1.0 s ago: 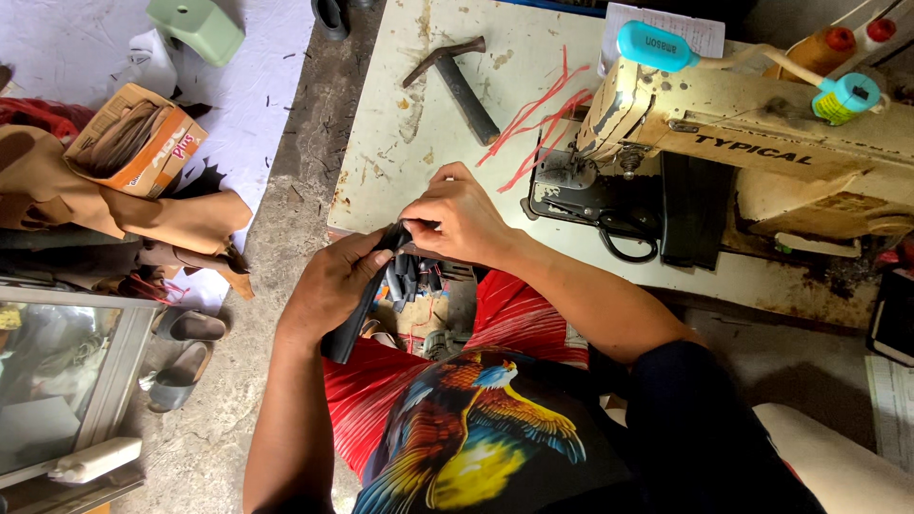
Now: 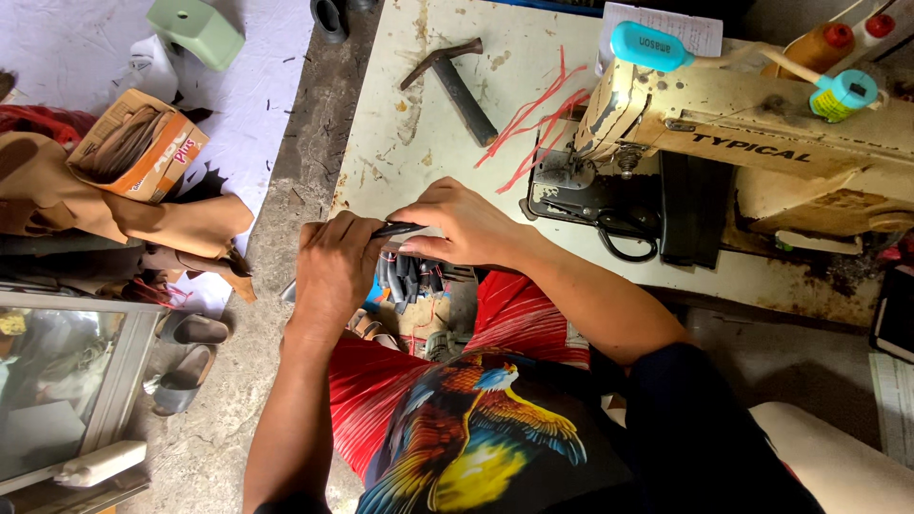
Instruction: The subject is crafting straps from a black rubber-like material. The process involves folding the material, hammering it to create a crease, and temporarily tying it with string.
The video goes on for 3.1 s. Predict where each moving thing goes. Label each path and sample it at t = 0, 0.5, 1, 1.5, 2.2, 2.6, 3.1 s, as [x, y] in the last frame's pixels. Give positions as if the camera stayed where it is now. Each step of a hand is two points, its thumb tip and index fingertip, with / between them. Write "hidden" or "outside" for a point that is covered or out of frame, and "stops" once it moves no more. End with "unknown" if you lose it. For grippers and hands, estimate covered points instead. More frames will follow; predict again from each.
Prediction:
black rubber strap: [388, 230] [383, 238] [384, 234] [391, 232] [399, 233] [419, 245] [407, 266]
left hand: [386, 234]/[379, 232] [384, 252]/[375, 234] [382, 243]/[378, 236] [387, 238]/[378, 240] [383, 235]/[382, 234] [391, 276]/[398, 269] [383, 308]/[381, 312]
right hand: [407, 239]/[397, 218] [407, 237]/[401, 227] [404, 236]/[397, 232] [414, 239]/[415, 227] [410, 235]/[405, 222] [397, 268]/[389, 260] [433, 253]/[420, 225]

